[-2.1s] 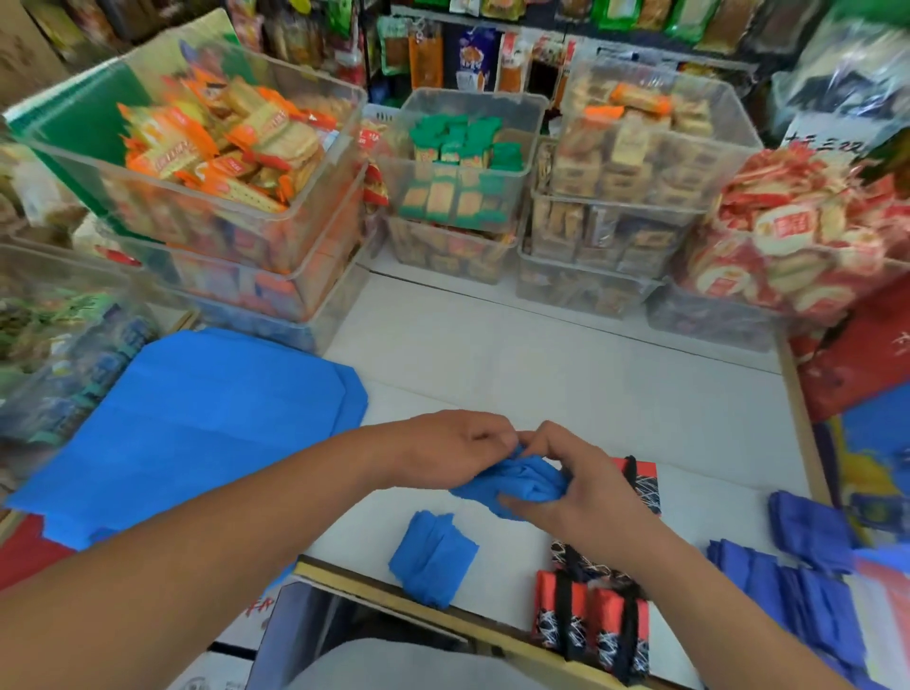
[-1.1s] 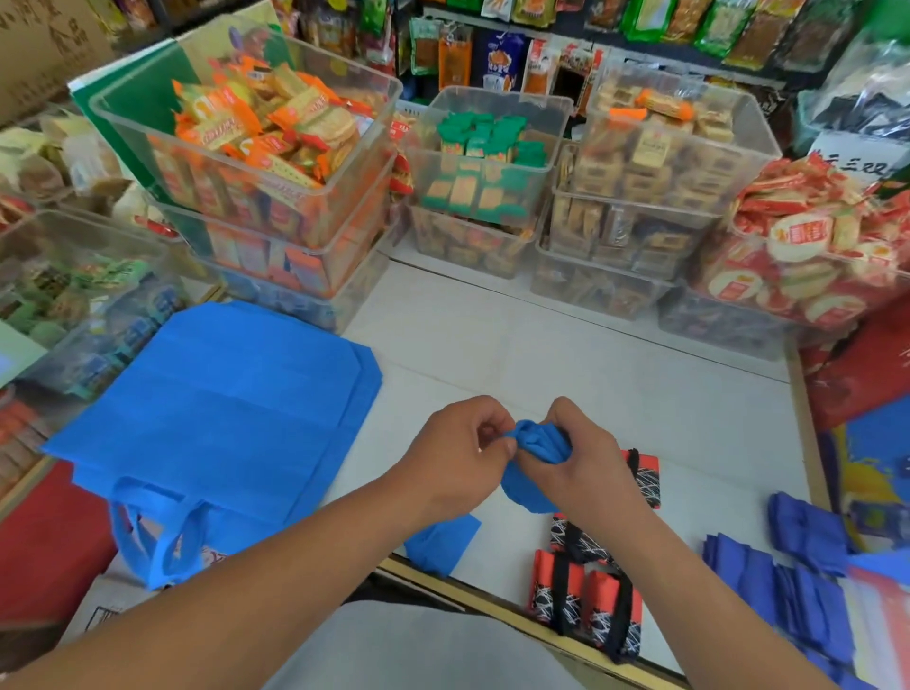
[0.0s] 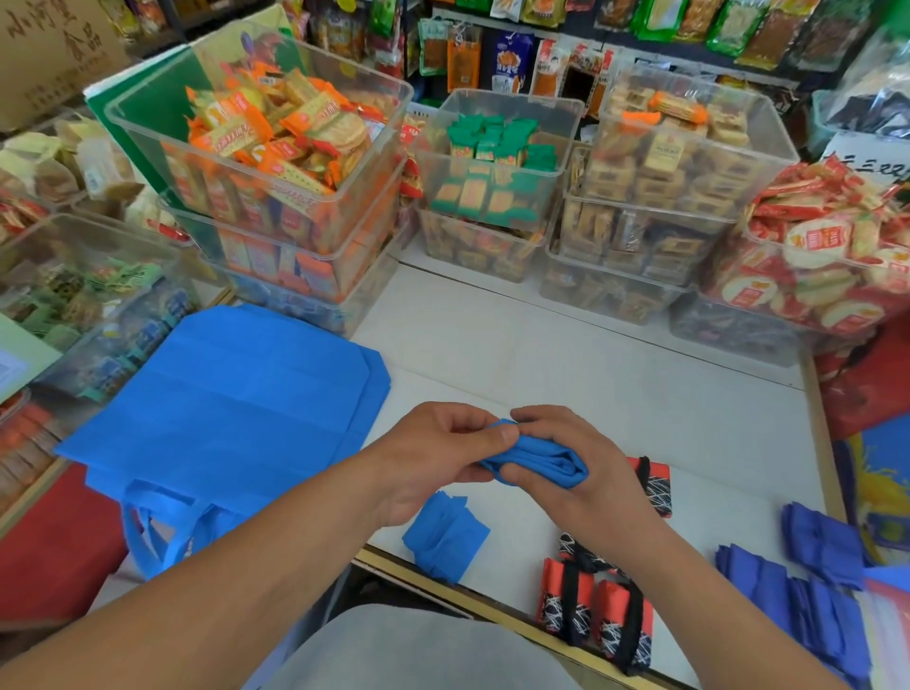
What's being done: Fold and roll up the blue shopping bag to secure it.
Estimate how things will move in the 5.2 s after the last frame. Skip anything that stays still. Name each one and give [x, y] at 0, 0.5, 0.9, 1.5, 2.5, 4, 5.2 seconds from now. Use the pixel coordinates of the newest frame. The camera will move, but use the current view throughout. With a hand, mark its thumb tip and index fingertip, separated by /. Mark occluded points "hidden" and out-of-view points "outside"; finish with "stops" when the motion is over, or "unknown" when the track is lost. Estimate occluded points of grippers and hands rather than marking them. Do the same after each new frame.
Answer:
blue shopping bag: [535, 458] [534, 463] [520, 475] [531, 459] [531, 464] [500, 482] [500, 482]
blue shopping bag: [232, 410] [232, 410] [232, 410] [232, 410] [232, 410] [203, 389] [401, 268]
left hand: [514, 426]/[514, 435] [505, 447]/[510, 447] [493, 445]/[494, 443] [500, 418]/[504, 423] [507, 432]/[507, 412] [303, 507]/[278, 485] [421, 325]/[410, 275]
right hand: [507, 469]/[507, 432] [514, 469]/[509, 442] [502, 471]/[516, 456] [517, 459]/[522, 431] [548, 440]/[545, 424] [380, 465]/[381, 464] [531, 280]/[523, 300]

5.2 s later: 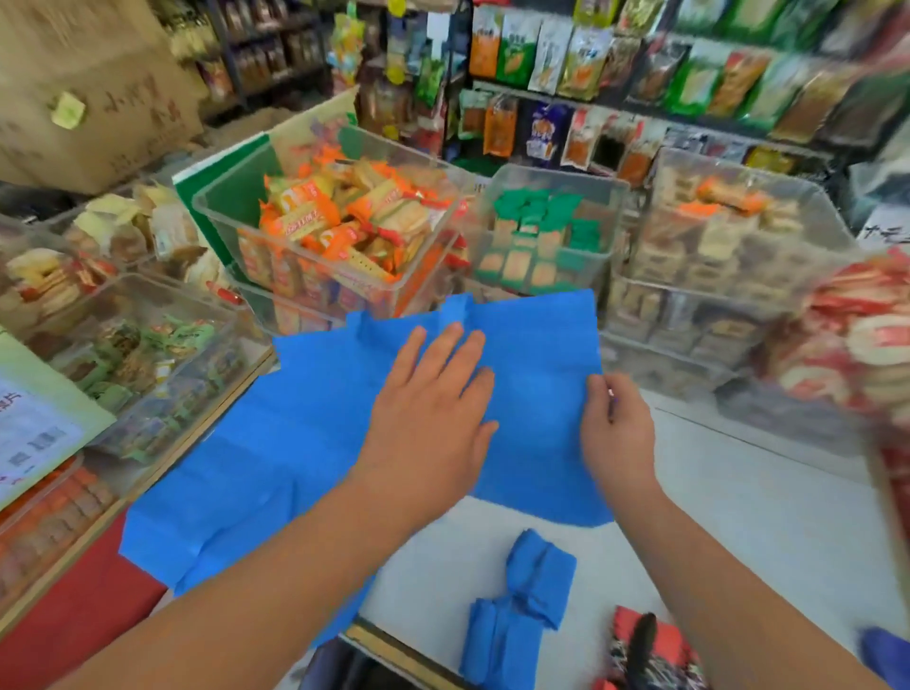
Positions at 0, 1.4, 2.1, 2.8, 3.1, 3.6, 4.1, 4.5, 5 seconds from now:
blue shopping bag: [491, 398] [509, 386] [542, 405] [537, 385] [530, 388] [535, 383] [541, 405] [536, 403] [489, 407]
left hand: [488, 430]/[479, 376] [454, 488]/[447, 499] [492, 441]/[495, 435] [485, 477]/[494, 457] [472, 487]/[488, 464] [478, 437]/[465, 442] [472, 468]/[479, 451] [473, 470]/[480, 448] [432, 561]/[442, 528]
right hand: [597, 380]/[587, 400] [529, 493]/[533, 496] [610, 475]/[624, 482] [551, 467]/[563, 438] [539, 483]/[546, 455] [606, 496]/[612, 498] [602, 475]/[635, 483] [613, 460]/[633, 475] [540, 420]/[564, 396]

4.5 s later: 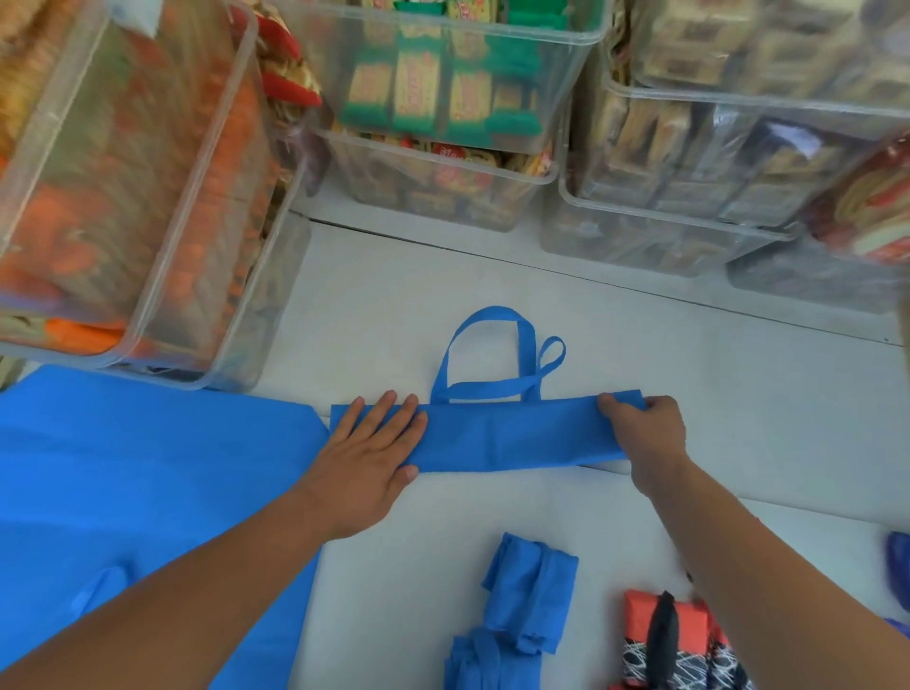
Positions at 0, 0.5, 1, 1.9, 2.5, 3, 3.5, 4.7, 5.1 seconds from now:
blue shopping bag: [493, 434] [437, 466] [429, 439] [407, 509] [415, 477] [418, 476] [410, 549] [407, 548] [399, 550]
left hand: [409, 464]/[415, 419] [375, 611]/[381, 551] [378, 601]/[381, 532] [388, 564]/[386, 516] [382, 504]/[374, 480] [406, 552]/[417, 503] [391, 524]/[369, 550] [397, 582]/[384, 526] [399, 591]/[390, 530]
right hand: [603, 397]/[630, 410] [495, 366]/[526, 319] [406, 524]/[406, 496] [427, 527]/[418, 563] [423, 424]/[436, 391] [424, 411]/[435, 396] [419, 490]/[415, 493] [413, 513]/[433, 458] [395, 560]/[402, 504]

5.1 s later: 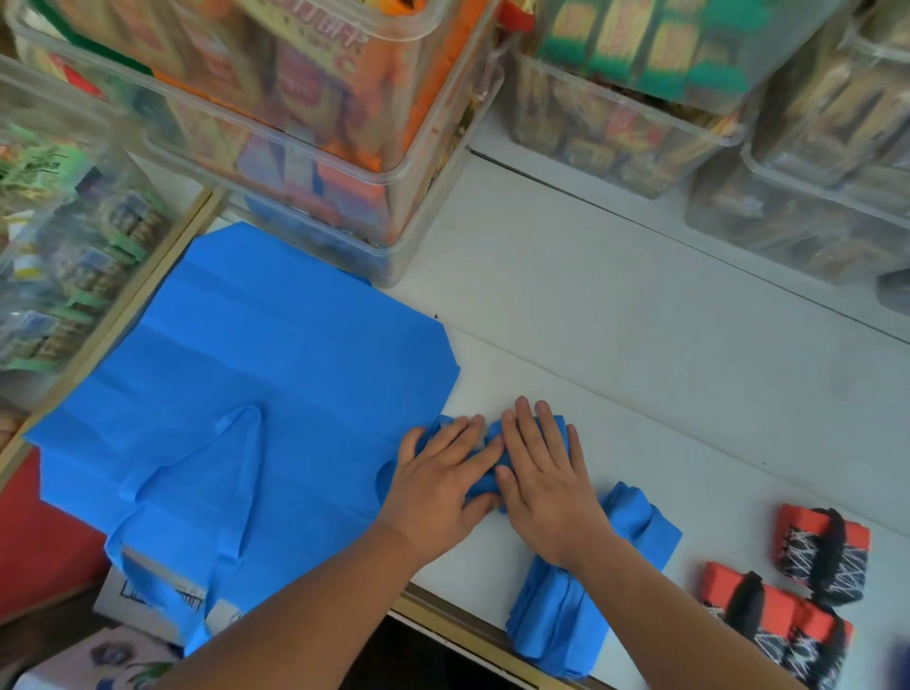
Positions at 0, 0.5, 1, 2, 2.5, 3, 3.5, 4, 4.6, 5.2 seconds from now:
blue shopping bag: [503, 458] [513, 461] [506, 446] [503, 434] [500, 438] [496, 443] [499, 437] [503, 434] [500, 442] [567, 605]
left hand: [499, 493]/[497, 440] [438, 502]/[436, 495] [420, 406]/[404, 428] [395, 488]/[407, 457] [388, 475]/[384, 478] [416, 413]/[397, 428] [417, 426]/[406, 437] [425, 412]/[413, 432] [422, 398]/[409, 416] [546, 486]/[521, 499]
right hand: [501, 464]/[508, 422] [501, 454]/[513, 403] [472, 452]/[516, 402] [451, 431]/[505, 393] [446, 435]/[503, 393] [453, 433]/[498, 389] [454, 431]/[497, 399] [467, 432]/[493, 399] [483, 419]/[542, 421] [564, 650]/[558, 608]

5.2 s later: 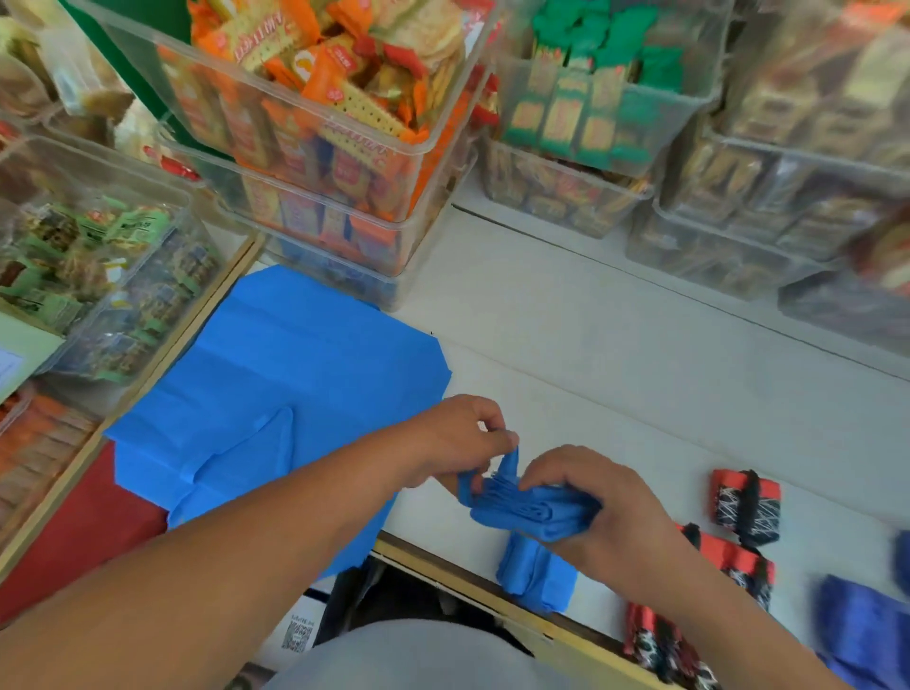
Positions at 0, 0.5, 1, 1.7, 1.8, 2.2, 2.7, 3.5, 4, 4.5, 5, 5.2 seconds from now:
blue shopping bag: [535, 506] [646, 549] [671, 556] [698, 558] [704, 555] [720, 564] [724, 588] [689, 548] [674, 548] [632, 502] [623, 442] [636, 447]
left hand: [519, 434]/[502, 447] [664, 532]/[685, 515] [661, 552]/[643, 553] [739, 570]/[697, 560] [741, 565]/[702, 559] [732, 573]/[723, 572] [719, 604]/[713, 606] [682, 537]/[689, 533] [715, 533]/[719, 517] [671, 488]/[657, 459] [538, 551]/[511, 509] [541, 551]/[519, 510]
right hand: [532, 529]/[525, 494] [669, 584]/[696, 569] [722, 588]/[759, 594] [729, 649]/[737, 568] [738, 647]/[765, 578] [754, 630]/[766, 600] [762, 668]/[755, 616] [721, 592]/[750, 558] [720, 560]/[727, 544] [677, 510]/[663, 487] [654, 443]/[662, 444] [641, 450]/[683, 430]

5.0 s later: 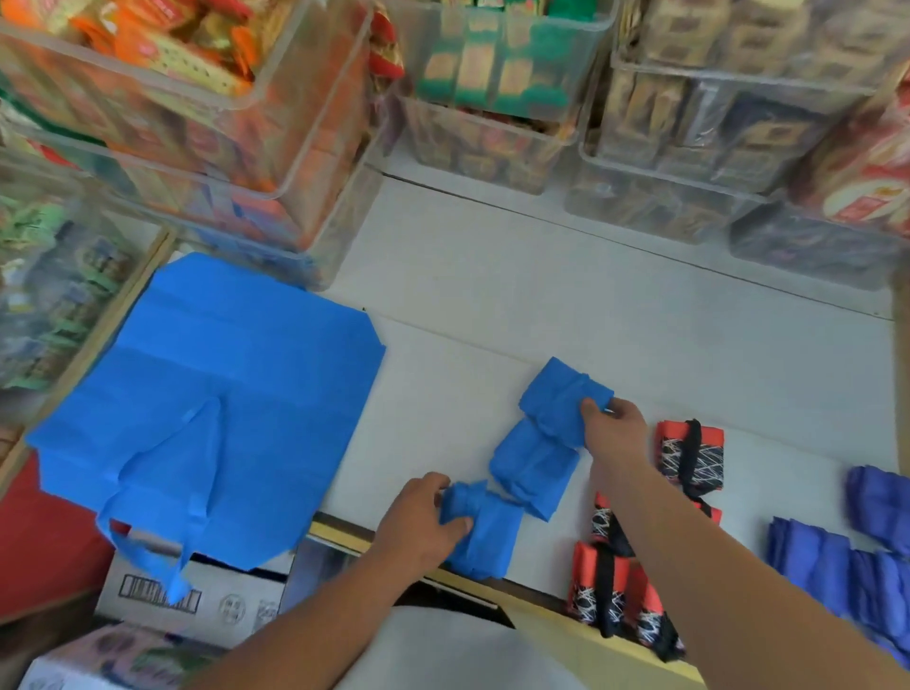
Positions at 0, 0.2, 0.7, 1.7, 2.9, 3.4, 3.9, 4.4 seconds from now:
blue shopping bag: [533, 467] [533, 467] [535, 468] [508, 461] stops
blue shopping bag: [564, 401] [576, 405] [550, 387] stops
blue shopping bag: [213, 405] [213, 405] [213, 405] [213, 405] [237, 381] [335, 427] [361, 396] [335, 392]
left hand: [469, 517]/[446, 478] [473, 517]/[453, 478] [471, 517]/[451, 481] [399, 504]/[391, 488] [321, 374]/[308, 412] [379, 305]/[388, 316] [326, 494]/[322, 500] [309, 545]/[306, 544]
right hand: [585, 399]/[597, 400] [571, 407]/[616, 383] [562, 472]/[592, 416] [509, 425]/[538, 379] [288, 499]/[355, 407] [406, 389]/[438, 348] [394, 464]/[413, 484] [392, 412]/[393, 392]

